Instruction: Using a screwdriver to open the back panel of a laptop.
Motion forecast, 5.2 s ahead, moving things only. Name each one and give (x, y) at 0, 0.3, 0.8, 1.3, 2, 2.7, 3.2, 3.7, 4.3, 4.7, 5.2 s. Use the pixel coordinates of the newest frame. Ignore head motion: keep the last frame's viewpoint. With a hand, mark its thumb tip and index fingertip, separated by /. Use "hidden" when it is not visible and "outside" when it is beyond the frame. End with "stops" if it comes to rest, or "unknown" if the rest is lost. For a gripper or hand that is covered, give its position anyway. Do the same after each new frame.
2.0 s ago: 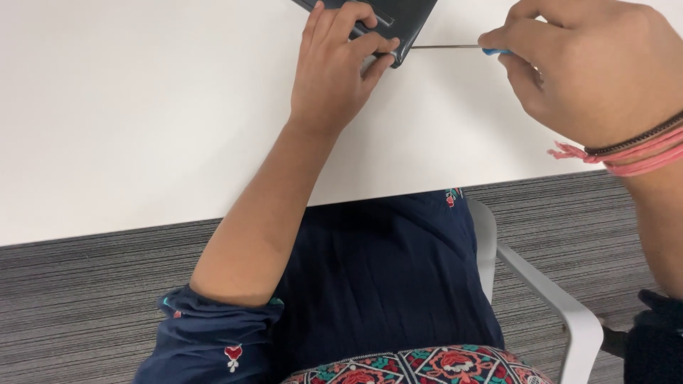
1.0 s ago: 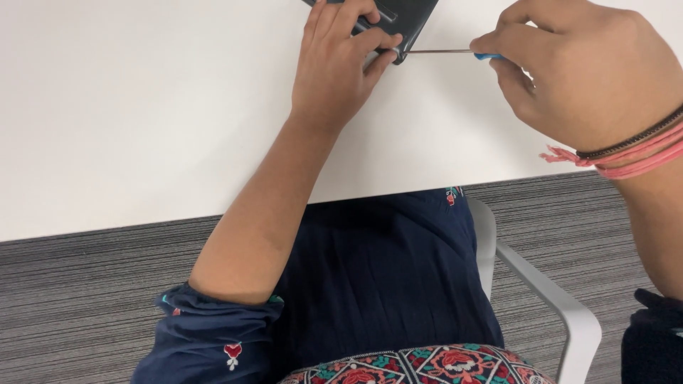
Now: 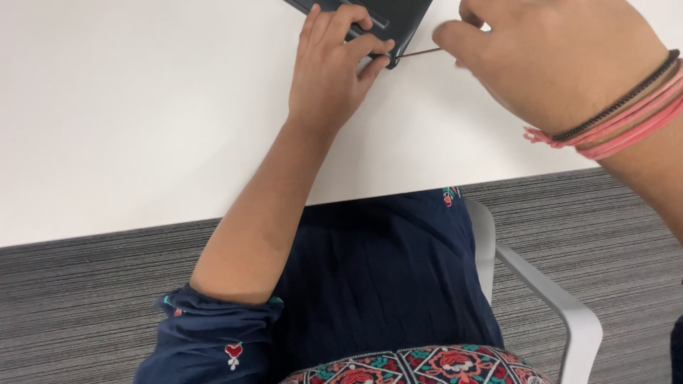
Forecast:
blue-handled screwdriver: (435, 50) (446, 47) (439, 50) (449, 45) (435, 56) (451, 52) (447, 50) (433, 52) (437, 50) (449, 54) (451, 53)
right hand: (465, 55)/(477, 35) (461, 67)/(496, 52) (464, 60)/(516, 47) (473, 52)/(491, 32) (490, 57)/(476, 42) (456, 70)/(486, 45) (469, 62)/(478, 39) (450, 69)/(458, 44) (476, 48)/(463, 31) (457, 68)/(477, 42) (452, 67)/(482, 42)

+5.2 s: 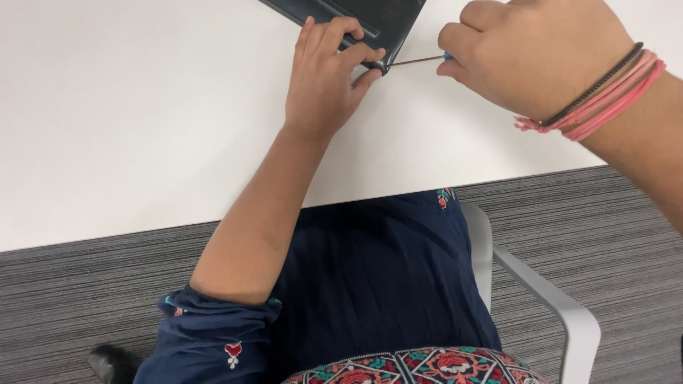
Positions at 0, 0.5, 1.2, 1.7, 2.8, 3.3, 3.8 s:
blue-handled screwdriver: (442, 57) (430, 58) (442, 52) (449, 41) hidden hidden outside
black laptop with a worn sticker on its underside: (369, 15) (373, 10) (361, 5) (363, 5) outside outside outside
left hand: (380, 73)/(378, 57) (380, 80)/(376, 37) (383, 81)/(388, 3) (394, 67)/outside (396, 59)/outside (399, 35)/outside (403, 42)/outside
right hand: (443, 70)/(471, 46) (444, 68)/(458, 48) (451, 63)/(467, 49) (471, 42)/(478, 38) unknown

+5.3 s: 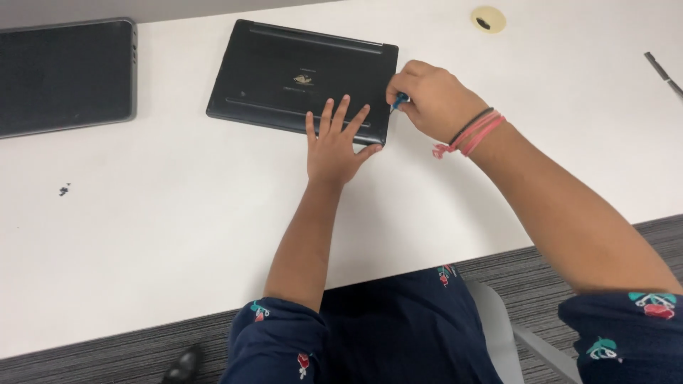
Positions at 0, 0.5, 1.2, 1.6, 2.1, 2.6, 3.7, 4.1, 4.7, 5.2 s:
blue-handled screwdriver: (397, 102) (439, 127) (415, 129) (413, 130) (410, 135) (429, 102) (439, 116) (341, 139) (295, 149) (280, 154)
black laptop with a worn sticker on its underside: (304, 82) (304, 86) (303, 90) (305, 87) (307, 93) (338, 107) (348, 127) stops
left hand: (385, 150)/(368, 109) (383, 153)/(367, 112) (380, 155)/(363, 115) (378, 151)/(361, 111) (247, 123)/(206, 105) (282, 172)/(249, 146) (277, 197)/(250, 160) (280, 196)/(260, 158) (275, 194)/(256, 154) (274, 194)/(253, 155)
right hand: (404, 106)/(395, 98) (469, 132)/(472, 125) (445, 135)/(446, 131) (444, 137)/(444, 133) (439, 141)/(439, 139) (436, 126)/(446, 124) (455, 132)/(458, 127) (370, 127)/(367, 101) (309, 134)/(299, 118) (290, 145)/(274, 133)

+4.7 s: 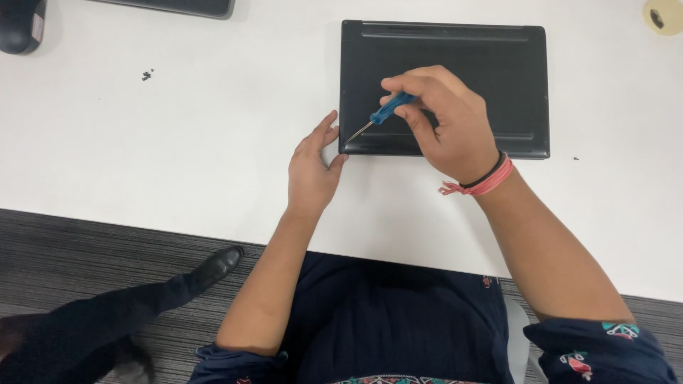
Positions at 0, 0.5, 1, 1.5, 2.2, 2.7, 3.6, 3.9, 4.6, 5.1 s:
blue-handled screwdriver: (379, 117) (360, 122) (346, 133) (342, 133) hidden hidden (358, 105) hidden hidden hidden
black laptop with a worn sticker on its underside: (444, 90) (439, 90) (440, 92) (442, 94) (452, 90) (456, 94) (454, 100) (450, 95) stops
left hand: (346, 159)/(333, 113) (345, 159)/(330, 114) (343, 158)/(331, 121) (358, 160)/(351, 127) (352, 157)/(353, 139) (337, 147)/(338, 138) (354, 131)/(350, 131) (361, 135)/(351, 131) (353, 144)/(347, 136) (351, 140)/(348, 136)
right hand: (398, 101)/(390, 82) (374, 112)/(358, 97) (358, 119)/(334, 114) (338, 126)/(330, 119) (326, 146)/(312, 127) (330, 137)/(325, 147) (337, 92)/(339, 108) (360, 68)/(375, 106) (332, 85)/(361, 122) (362, 79)/(365, 123)

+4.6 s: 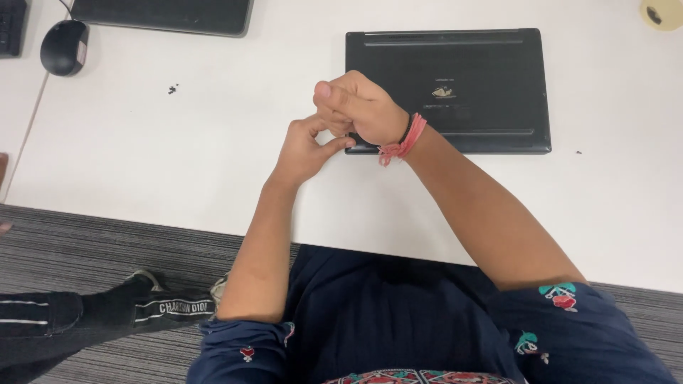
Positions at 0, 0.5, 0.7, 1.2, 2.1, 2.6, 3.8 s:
left hand: (353, 142)/(348, 134) (352, 138)/(350, 134) (353, 139)/(345, 135) (348, 145)/(350, 138) (352, 146)/(353, 142) (358, 149)/(348, 136) (365, 156)/(354, 120)
right hand: (324, 83)/(355, 118) (354, 77)/(360, 119) (321, 89)/(340, 126) (319, 91)/(348, 121) (349, 84)/(349, 120) (347, 100)/(359, 137) (361, 121)/(371, 116)

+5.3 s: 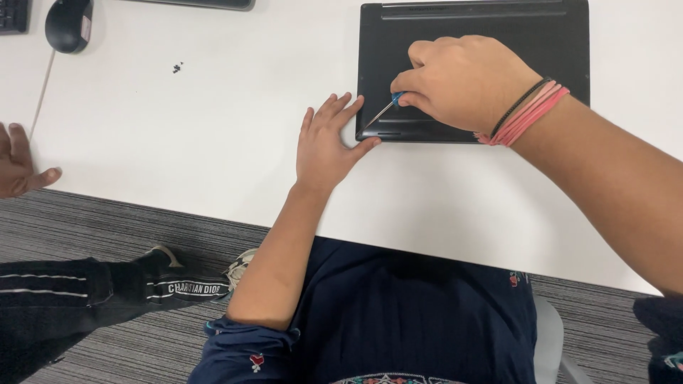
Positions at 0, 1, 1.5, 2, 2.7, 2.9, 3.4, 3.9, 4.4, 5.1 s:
blue-handled screwdriver: (392, 102) (386, 101) (373, 112) (360, 122) (363, 121) (363, 119) (364, 120) hidden hidden hidden
left hand: (383, 146)/(361, 100) (382, 144)/(360, 100) (381, 142)/(358, 106) (381, 142)/(360, 105) (381, 144)/(361, 106) (382, 143)/(361, 105) (382, 143)/(361, 106) (378, 138)/(356, 105) (374, 132)/(355, 103) (378, 137)/(356, 109)
right hand: (401, 101)/(407, 86) (396, 102)/(401, 84) (377, 117)/(364, 99) (375, 105)/(361, 98) (377, 103)/(362, 98) (379, 102)/(362, 96) (378, 105)/(361, 97) (376, 125)/(379, 106) (359, 118)/(369, 112) (377, 124)/(380, 118)

